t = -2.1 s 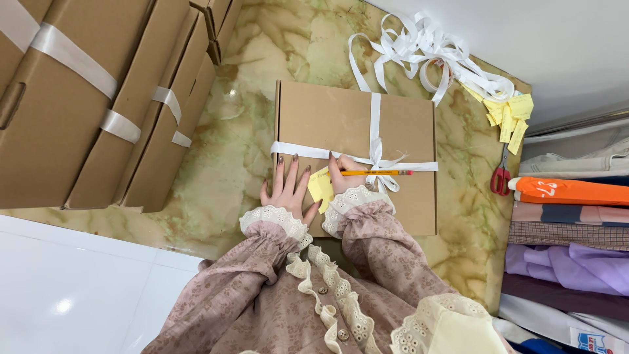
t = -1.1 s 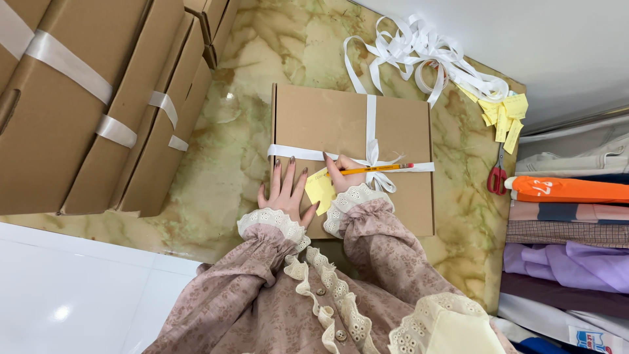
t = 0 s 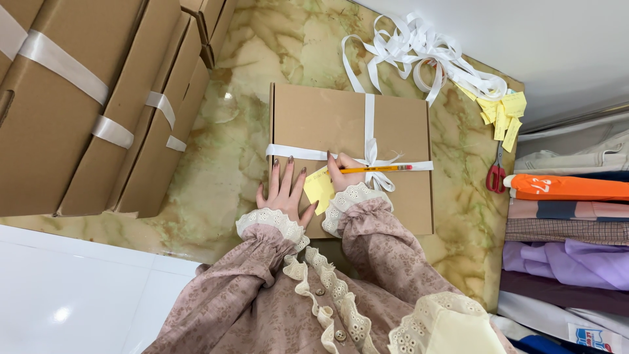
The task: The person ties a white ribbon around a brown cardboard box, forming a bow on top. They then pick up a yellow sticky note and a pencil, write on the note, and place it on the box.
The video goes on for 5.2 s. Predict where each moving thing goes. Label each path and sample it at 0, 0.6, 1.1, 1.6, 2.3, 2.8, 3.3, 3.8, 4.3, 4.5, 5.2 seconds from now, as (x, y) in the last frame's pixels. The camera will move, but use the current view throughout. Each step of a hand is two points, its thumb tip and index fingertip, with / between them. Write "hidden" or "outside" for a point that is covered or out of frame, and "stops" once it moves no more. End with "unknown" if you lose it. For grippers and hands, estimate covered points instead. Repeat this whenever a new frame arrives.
yellow pencil: (371, 169) (373, 167) (379, 167) (376, 167) (379, 169) (378, 168) (378, 167) (380, 167) (380, 167) (380, 169) (392, 166)
right hand: (327, 156)/(333, 174) (327, 158)/(333, 175) (330, 152)/(336, 170) (329, 155)/(337, 172) (332, 152)/(339, 170) (333, 153)/(339, 170) (336, 153)/(340, 171) (336, 152)/(341, 171) (337, 151)/(341, 171) (338, 152)/(342, 170) (348, 146)/(344, 161)

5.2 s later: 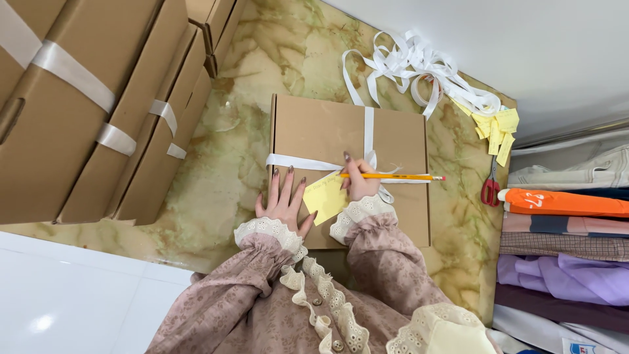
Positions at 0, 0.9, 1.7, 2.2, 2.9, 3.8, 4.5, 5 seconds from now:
yellow pencil: (391, 177) (357, 192) (352, 189) (355, 190) (357, 191) (369, 178) (361, 187) (363, 186)
right hand: (348, 156)/(343, 171) (313, 174)/(312, 190) (309, 180)/(319, 198) (312, 180)/(321, 198) (313, 177)/(322, 196) (326, 170)/(326, 185) (317, 174)/(323, 190) (319, 174)/(324, 190)

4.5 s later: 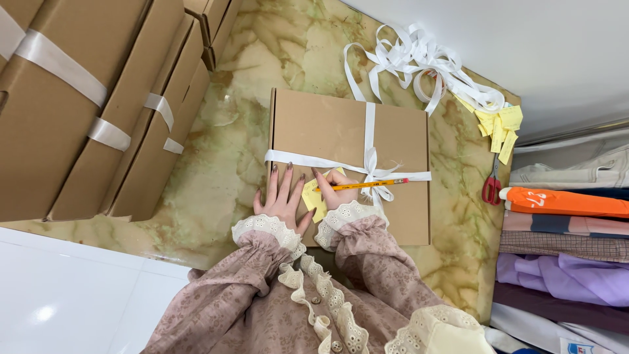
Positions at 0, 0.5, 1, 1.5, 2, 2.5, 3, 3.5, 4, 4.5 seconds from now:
yellow pencil: (361, 185) (362, 184) (362, 183) (368, 175) (371, 173) (372, 172) (368, 178) (366, 174) (360, 186) (361, 182)
right hand: (316, 172)/(322, 188) (318, 172)/(323, 188) (314, 173)/(323, 187) (325, 164)/(325, 179) (328, 161)/(324, 178) (334, 159)/(325, 172) (327, 165)/(324, 171) (324, 168)/(319, 181) (315, 179)/(322, 193) (319, 177)/(325, 192)

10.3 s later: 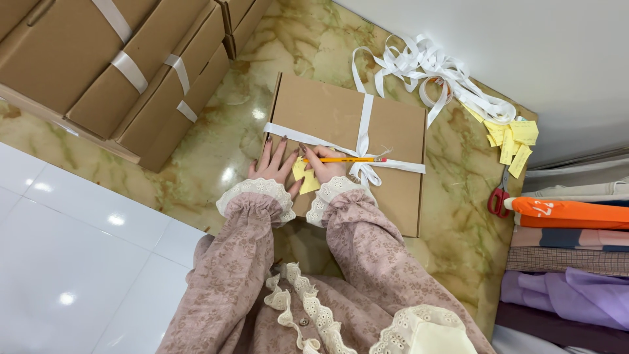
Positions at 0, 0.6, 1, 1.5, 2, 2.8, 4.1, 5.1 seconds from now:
right hand: (304, 148)/(306, 161) (305, 149)/(305, 148) (308, 148)/(308, 159) (307, 149)/(312, 163) stops

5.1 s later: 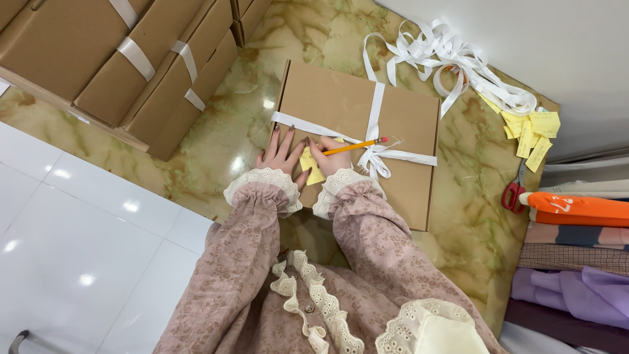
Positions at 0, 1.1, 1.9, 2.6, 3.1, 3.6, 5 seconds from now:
yellow pencil: (351, 148) (351, 147) (352, 146) (352, 146) (354, 147) (355, 145) (357, 128)
right hand: (309, 142)/(317, 156) (310, 142)/(318, 155) (312, 140)/(320, 155) (313, 140)/(321, 154) (315, 140)/(322, 154) (318, 140)/(322, 154) (359, 152)/(355, 153)

